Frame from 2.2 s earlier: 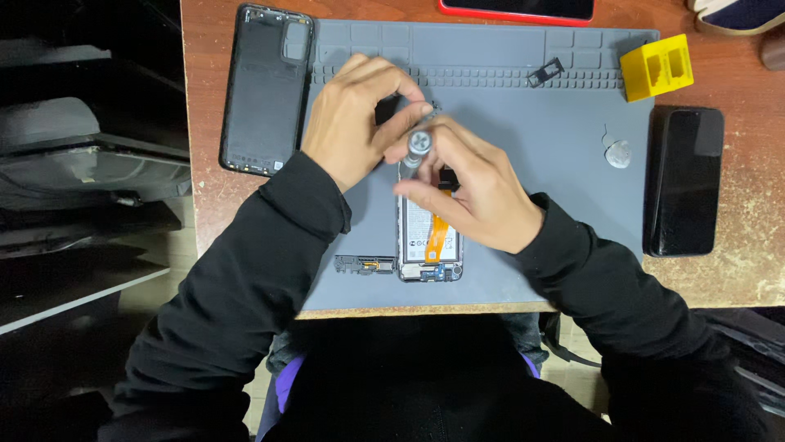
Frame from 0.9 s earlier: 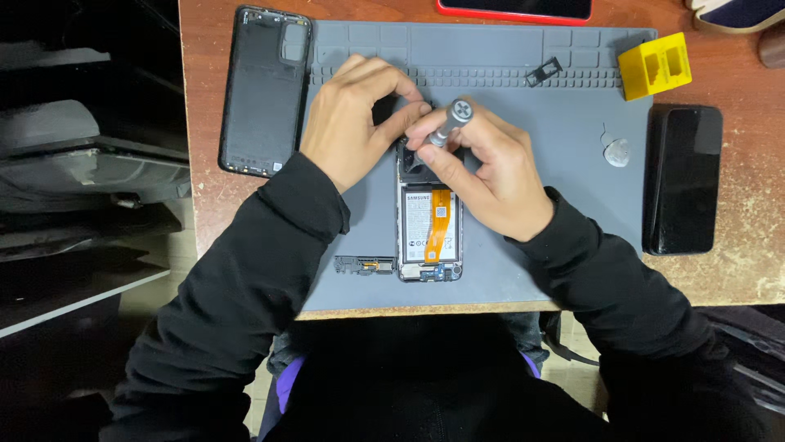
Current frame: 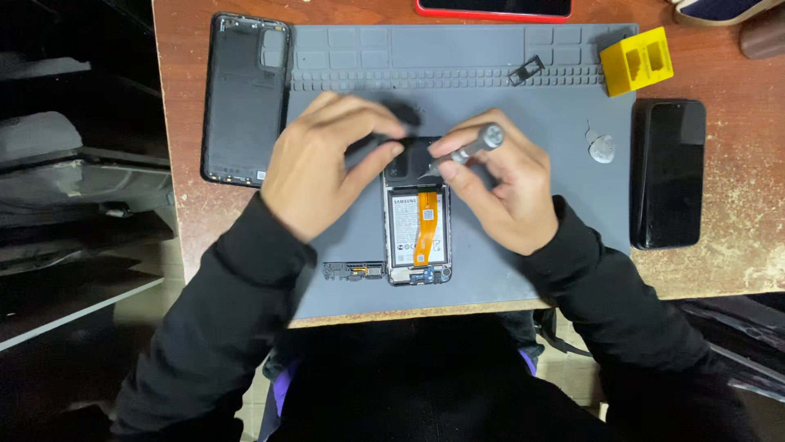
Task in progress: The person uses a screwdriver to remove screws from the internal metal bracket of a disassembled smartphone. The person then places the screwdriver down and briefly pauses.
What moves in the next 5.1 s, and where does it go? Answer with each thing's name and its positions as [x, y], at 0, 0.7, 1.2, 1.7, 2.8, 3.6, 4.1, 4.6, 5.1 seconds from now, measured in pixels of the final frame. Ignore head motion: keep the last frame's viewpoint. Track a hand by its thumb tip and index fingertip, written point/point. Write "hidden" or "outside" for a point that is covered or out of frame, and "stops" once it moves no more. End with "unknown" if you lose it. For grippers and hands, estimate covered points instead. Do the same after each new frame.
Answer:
silver precision screwdriver: [462, 153] [418, 167] [423, 165] [471, 107] [499, 123] [493, 223] [470, 227] [482, 222] [517, 174]
left hand: [401, 145]/[403, 135] [383, 191]/[375, 176] [384, 190]/[376, 175] [384, 148]/[382, 134] [409, 117]/[403, 118] [414, 189]/[418, 143] [416, 182]/[420, 150] [416, 181]/[417, 149] [427, 182]/[431, 148]
right hand: [442, 161]/[436, 149] [403, 178]/[393, 160] [406, 175]/[396, 160] [455, 108]/[449, 100] [479, 128]/[480, 113] [478, 222]/[487, 214] [465, 224]/[467, 211] [477, 223]/[480, 204] [513, 177]/[512, 160]

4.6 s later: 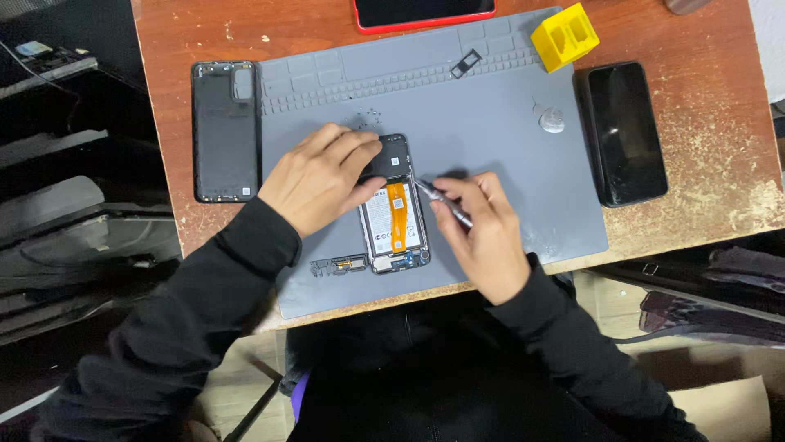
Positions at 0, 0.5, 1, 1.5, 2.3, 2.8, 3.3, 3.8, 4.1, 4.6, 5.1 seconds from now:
silver precision screwdriver: [445, 201] [462, 150] [443, 116] [443, 123] [436, 131] [429, 129] stops
left hand: [379, 174]/[375, 145] [390, 173]/[387, 142] [389, 171]/[388, 138] [393, 170]/[388, 137] [393, 170]/[388, 139] [393, 170]/[388, 139] [394, 167]/[388, 140] [393, 172]/[389, 148] [365, 180]/[372, 140] [359, 180]/[363, 142] [359, 179]/[362, 137]
right hand: [441, 203]/[440, 185] [459, 153]/[456, 138] [454, 182]/[422, 92] [422, 129]/[410, 121] [416, 137]/[409, 137] [411, 139]/[404, 119] [413, 136]/[410, 116] [417, 136]/[403, 121] [419, 137]/[407, 125] [418, 133]/[406, 123] [418, 130]/[406, 121]

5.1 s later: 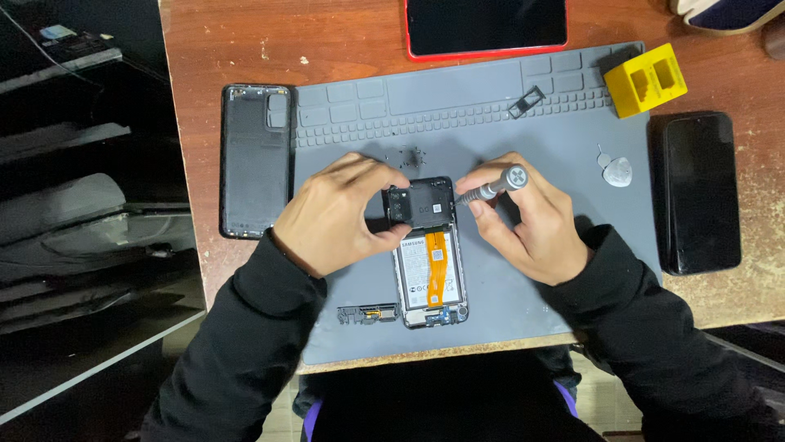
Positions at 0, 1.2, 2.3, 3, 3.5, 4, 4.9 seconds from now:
silver precision screwdriver: [489, 190] [441, 175] [475, 157] [460, 184] [481, 287] [456, 300] [542, 296]
black internal motherboard cover bracket: [421, 204] [421, 205] [421, 205] [421, 205] [421, 205] [422, 207] [456, 215]
left hand: [398, 225]/[406, 183] [367, 159]/[378, 162] [394, 166]/[410, 158] [409, 155]/[413, 157] [423, 191]/[417, 189] [427, 227]/[425, 191] [434, 209]/[437, 206]
right hand: [476, 195]/[464, 183] [459, 201]/[462, 180] [483, 175]/[476, 163] [469, 158]/[461, 144] [480, 249]/[482, 238] [469, 263]/[461, 243] [477, 234]/[505, 195]

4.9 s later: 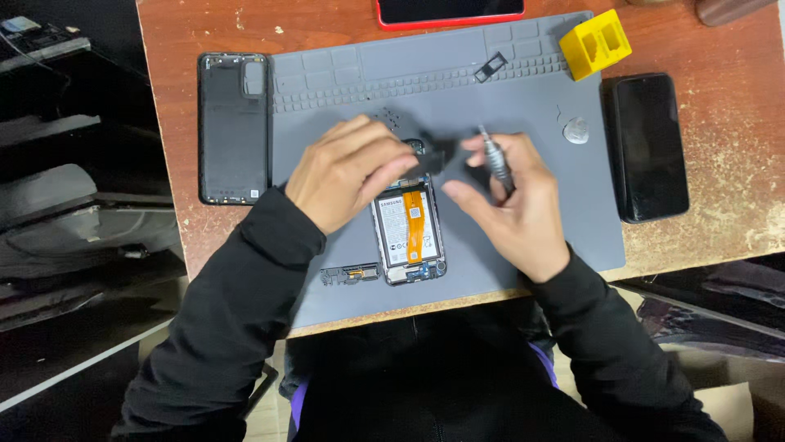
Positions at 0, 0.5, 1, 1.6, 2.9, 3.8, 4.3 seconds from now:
silver precision screwdriver: [497, 162] [511, 144] [489, 160] [497, 279] outside stops
black internal motherboard cover bracket: [429, 160] [469, 159] [458, 168] [457, 202] stops
left hand: [409, 159]/[412, 159] [388, 135]/[391, 129] [392, 143]/[392, 139] [367, 227]/[355, 203] [344, 369]/[348, 354] [369, 299]/[350, 286] [367, 294]/[343, 298]
right hand: [450, 184]/[474, 145] [496, 149]/[505, 147] [490, 158]/[490, 141] [436, 220]/[443, 200] [454, 332]/[445, 322] [467, 281]/[474, 259] [468, 274]/[478, 259]

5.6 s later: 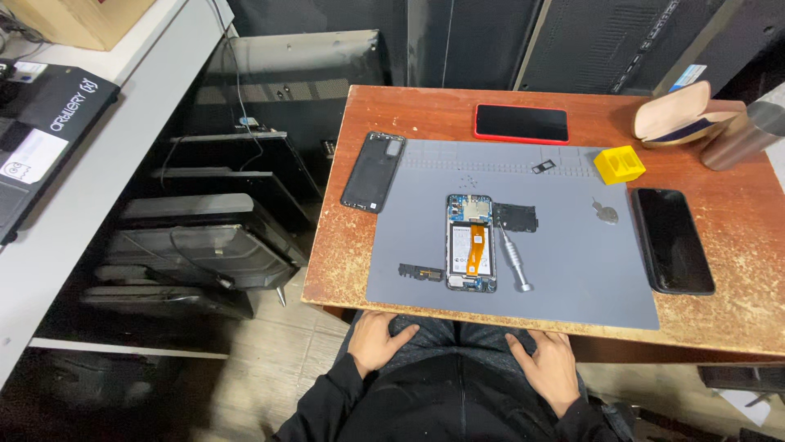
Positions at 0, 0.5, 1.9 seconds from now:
left hand: [417, 325]/[386, 338] [417, 325]/[386, 338] [401, 351]/[409, 340]
right hand: [511, 339]/[523, 340] [511, 338]/[526, 347] [536, 365]/[532, 358]

